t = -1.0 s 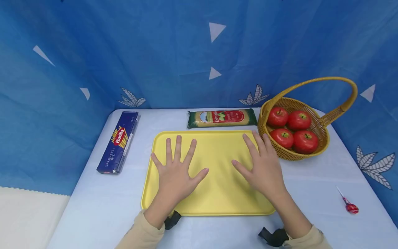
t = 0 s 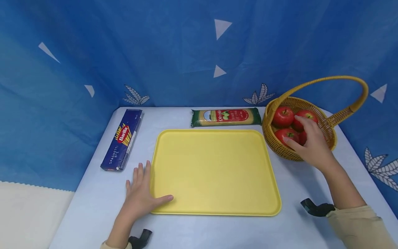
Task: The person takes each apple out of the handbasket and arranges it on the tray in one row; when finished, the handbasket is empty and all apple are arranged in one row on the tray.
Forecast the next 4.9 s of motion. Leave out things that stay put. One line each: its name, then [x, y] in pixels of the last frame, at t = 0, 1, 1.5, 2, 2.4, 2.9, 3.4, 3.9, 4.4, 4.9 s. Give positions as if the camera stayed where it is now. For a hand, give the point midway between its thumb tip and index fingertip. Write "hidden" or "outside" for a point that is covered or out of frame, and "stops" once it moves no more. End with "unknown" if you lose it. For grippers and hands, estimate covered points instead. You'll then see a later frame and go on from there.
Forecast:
red apple: [287, 137] [287, 137] [285, 136] [288, 135] [296, 133] [293, 135] [258, 140] [218, 143] [187, 146] [169, 148]
left hand: [158, 179] [156, 193] unknown
right hand: [292, 128] [291, 137] [287, 139] [289, 135] [297, 130] [292, 133] [256, 140] [214, 144] [184, 148] [165, 150]

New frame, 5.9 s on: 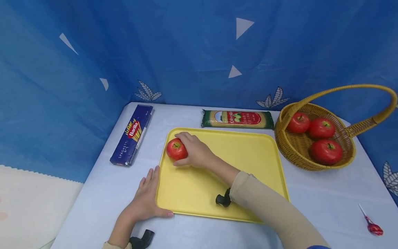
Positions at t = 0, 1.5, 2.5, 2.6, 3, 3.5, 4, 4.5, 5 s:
red apple: [326, 151] [326, 151] [326, 150] [325, 150] [325, 150] [324, 150] [326, 147] [321, 142] [297, 140]
right hand: [173, 151] [312, 141] [324, 147] [324, 148] [324, 149] [323, 152] [324, 146] [319, 140] [295, 139]

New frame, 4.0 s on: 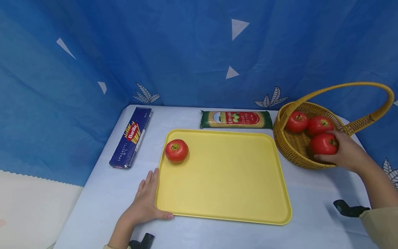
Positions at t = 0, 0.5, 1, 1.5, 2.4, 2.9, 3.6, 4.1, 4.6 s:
red apple: [324, 145] [319, 141] [295, 139] [258, 140] [215, 150] [207, 153] stops
right hand: [323, 145] [317, 139] [292, 139] [254, 140] [210, 152] [203, 154] [199, 153] [199, 152] [207, 149]

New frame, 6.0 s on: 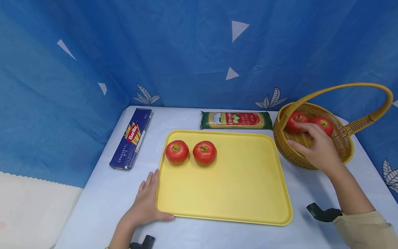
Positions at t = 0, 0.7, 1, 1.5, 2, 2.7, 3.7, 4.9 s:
red apple: [297, 122] [297, 122] [299, 121] [296, 120] [293, 121] [295, 126] [311, 134] [266, 145]
right hand: [293, 134] [302, 120] [301, 116] [297, 117] [295, 120] [296, 125] [310, 131] [264, 145]

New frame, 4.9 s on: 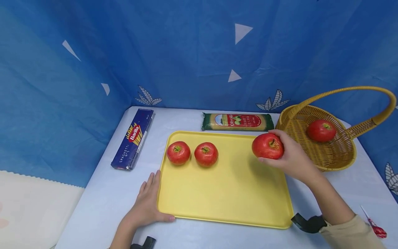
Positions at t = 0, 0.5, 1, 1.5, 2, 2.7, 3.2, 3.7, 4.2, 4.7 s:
red apple: [268, 147] [251, 148] [240, 151] [233, 155] stops
right hand: [266, 147] [249, 147] [237, 150] [231, 154] [227, 155] [239, 150] [284, 139] [315, 132] [331, 124] [331, 123]

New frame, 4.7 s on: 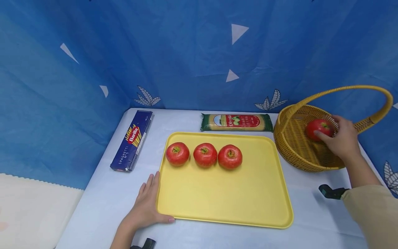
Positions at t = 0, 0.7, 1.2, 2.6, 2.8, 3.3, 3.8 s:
red apple: [320, 130] [318, 131] [315, 134] [309, 141] [300, 143] [275, 151] hidden
right hand: [329, 122] [323, 126] [317, 131] [307, 137] [297, 139] [271, 149] unknown

